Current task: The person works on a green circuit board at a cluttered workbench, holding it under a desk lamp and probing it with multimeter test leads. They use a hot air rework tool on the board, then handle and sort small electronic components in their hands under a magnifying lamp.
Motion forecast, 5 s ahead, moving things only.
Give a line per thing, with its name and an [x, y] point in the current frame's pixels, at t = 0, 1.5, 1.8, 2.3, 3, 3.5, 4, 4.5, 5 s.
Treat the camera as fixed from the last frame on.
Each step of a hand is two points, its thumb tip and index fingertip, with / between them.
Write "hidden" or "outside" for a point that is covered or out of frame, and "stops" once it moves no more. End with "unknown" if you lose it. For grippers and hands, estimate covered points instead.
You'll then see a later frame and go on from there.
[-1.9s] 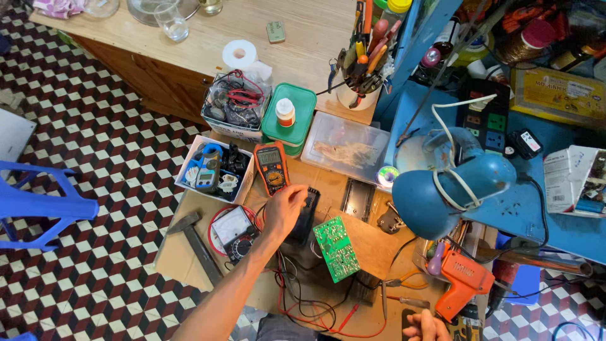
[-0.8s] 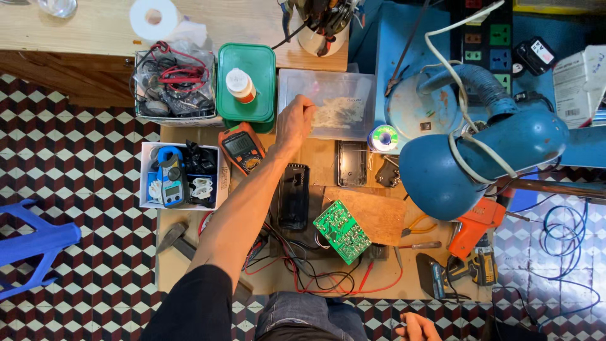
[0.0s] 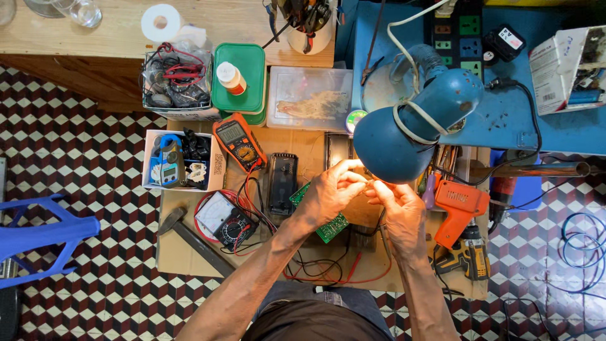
magnifying glass on helping-hands stand: [385, 155] [385, 155] [385, 155] [385, 155] [385, 155] [406, 142] [422, 167] [475, 212] [379, 240]
single tiny dark electronic component: [369, 180] [372, 184] [372, 185] [384, 184] [377, 202] [339, 216] hidden hidden hidden
left hand: [361, 185]/[362, 165] [363, 187]/[370, 183] [362, 186]/[369, 187] [379, 184]/[381, 183] [372, 206]/[375, 204] [333, 221]/[338, 216] [364, 221]/[363, 206] [370, 201]/[370, 189] [357, 200]/[357, 190]
right hand: [379, 185]/[374, 176] [375, 190]/[370, 187] [374, 192]/[369, 192] [422, 217]/[413, 214] [471, 227]/[456, 224] [396, 167]/[402, 160] [417, 183]/[410, 185] [460, 235]/[457, 237] [399, 263]/[396, 250]

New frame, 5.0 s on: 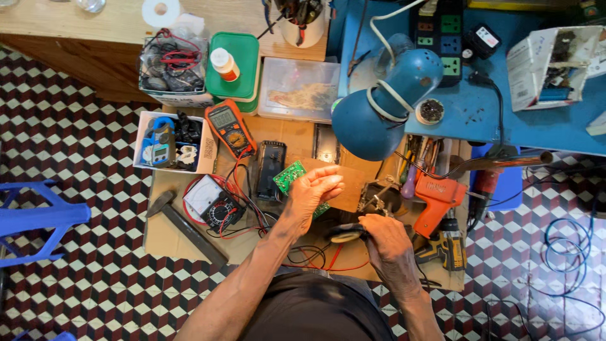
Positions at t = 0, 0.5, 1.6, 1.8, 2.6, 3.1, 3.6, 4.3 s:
magnifying glass on helping-hands stand: [360, 225] [439, 231] [342, 190] stops
left hand: [336, 178]/[337, 170] [352, 183]/[352, 175] [342, 178]/[343, 173] [344, 177]/[344, 171] [342, 182]/[343, 171] stops
right hand: [372, 238]/[369, 224] [425, 249]/[429, 241] [340, 214]/[349, 211] stops

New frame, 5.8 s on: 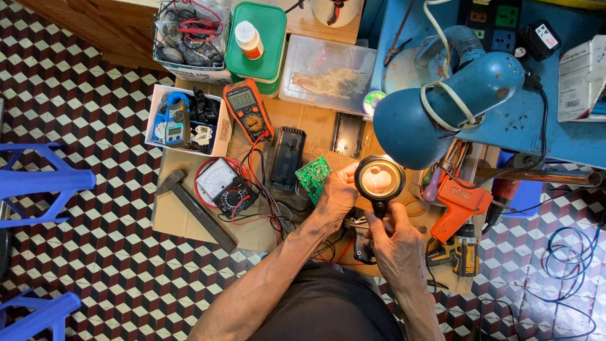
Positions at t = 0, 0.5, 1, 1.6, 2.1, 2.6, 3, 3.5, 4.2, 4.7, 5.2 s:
magnifying glass on helping-hands stand: [380, 194] [380, 195] [379, 195] [380, 195] [381, 200] [455, 244] [438, 226] [426, 255] [422, 210] [409, 187] [421, 186]
single tiny dark electronic component: [376, 170] [376, 170] [376, 170] [377, 170] [373, 172] [369, 174] [354, 142] hidden hidden hidden hidden
left hand: [374, 183]/[376, 169] [375, 181]/[378, 168] [378, 179]/[380, 171] [374, 184]/[380, 172] [371, 178]/[377, 169] [366, 174]/[366, 172] [347, 139]/[345, 140] [331, 82]/[332, 72] [414, 208]/[414, 202] [416, 199]/[414, 199] [443, 191]/[442, 190]
right hand: [369, 215]/[376, 214] [369, 215]/[376, 213] [370, 215]/[377, 214] [370, 215]/[377, 213] [376, 223]/[382, 219] [454, 253]/[457, 246] [431, 240]/[434, 230] [413, 261]/[421, 253] [434, 223]/[438, 223] [422, 206]/[425, 207] [425, 210]/[425, 209]

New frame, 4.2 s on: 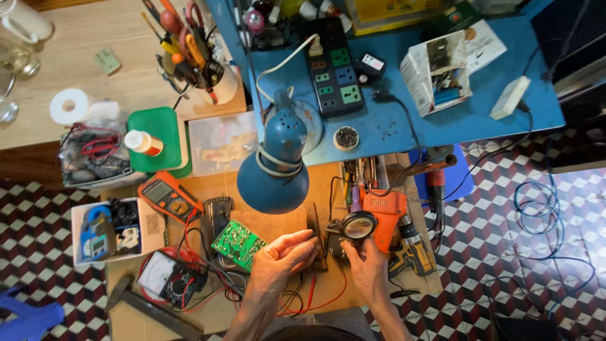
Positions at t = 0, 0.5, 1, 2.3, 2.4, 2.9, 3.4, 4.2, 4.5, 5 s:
magnifying glass on helping-hands stand: [352, 230] [338, 213] [348, 207] [379, 186] stops
bunch of small dark electronic components: [388, 130] [388, 130] [388, 130] [388, 130] [388, 130] [388, 130] [385, 132] hidden hidden [344, 183]
left hand: [301, 246]/[307, 237] [301, 237]/[305, 235] [321, 221]/[326, 218] [301, 199]/[334, 188] [303, 196]/[336, 184] [308, 190]/[335, 181] [339, 172]/[359, 165] [345, 146]/[361, 142] [349, 149]/[366, 147] [342, 161]/[362, 158]
right hand: [345, 245]/[352, 243] [337, 232]/[342, 231] [342, 234]/[345, 232] [327, 226]/[326, 223] [320, 234]/[319, 222] [381, 144]/[398, 121] [375, 135]/[381, 120] [368, 152]/[368, 129] [357, 165]/[359, 141] [372, 185]/[371, 172]

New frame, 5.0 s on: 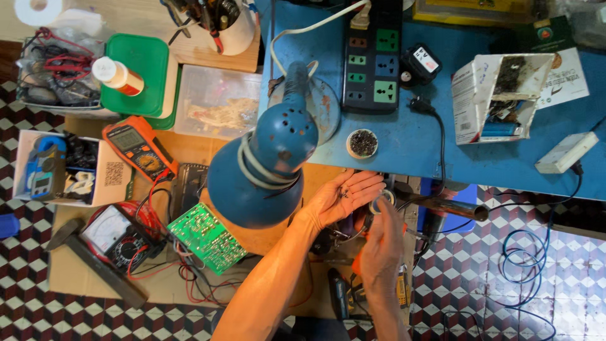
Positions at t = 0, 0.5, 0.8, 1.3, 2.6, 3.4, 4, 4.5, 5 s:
bunch of small dark electronic components: [343, 193] [265, 235] [249, 236] [247, 225] [220, 232] [225, 239] [236, 240] [232, 240] [229, 242]
left hand: [350, 169]/[374, 172] [269, 203]/[302, 201] [252, 198]/[282, 201] [248, 192]/[269, 179] [187, 178]/[260, 182] [197, 177]/[272, 193] [218, 177]/[278, 196] [206, 178]/[276, 194] [213, 179]/[265, 200]
right hand: [377, 216]/[381, 199] [259, 255]/[266, 229] [225, 260]/[237, 229] [237, 251]/[245, 229] [201, 263]/[198, 244] [227, 242]/[226, 227] [237, 242]/[242, 239] [230, 244]/[237, 235] [235, 238]/[241, 233]

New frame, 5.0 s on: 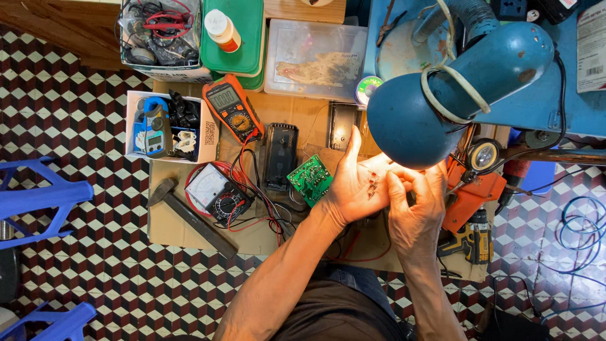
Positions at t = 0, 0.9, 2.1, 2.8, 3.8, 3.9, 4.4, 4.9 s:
left hand: [350, 126]/[419, 141] [355, 128]/[429, 145] [360, 128]/[427, 140] [357, 127]/[423, 137] [355, 128]/[421, 138] [354, 128]/[420, 139] [347, 126]/[413, 131] [347, 127]/[412, 131]
right hand: [390, 178]/[395, 174] [384, 194]/[390, 181] [389, 183]/[394, 171] [385, 182]/[390, 170] [394, 180]/[398, 173] [397, 179]/[401, 173] [386, 201]/[391, 191] [384, 203]/[387, 193]

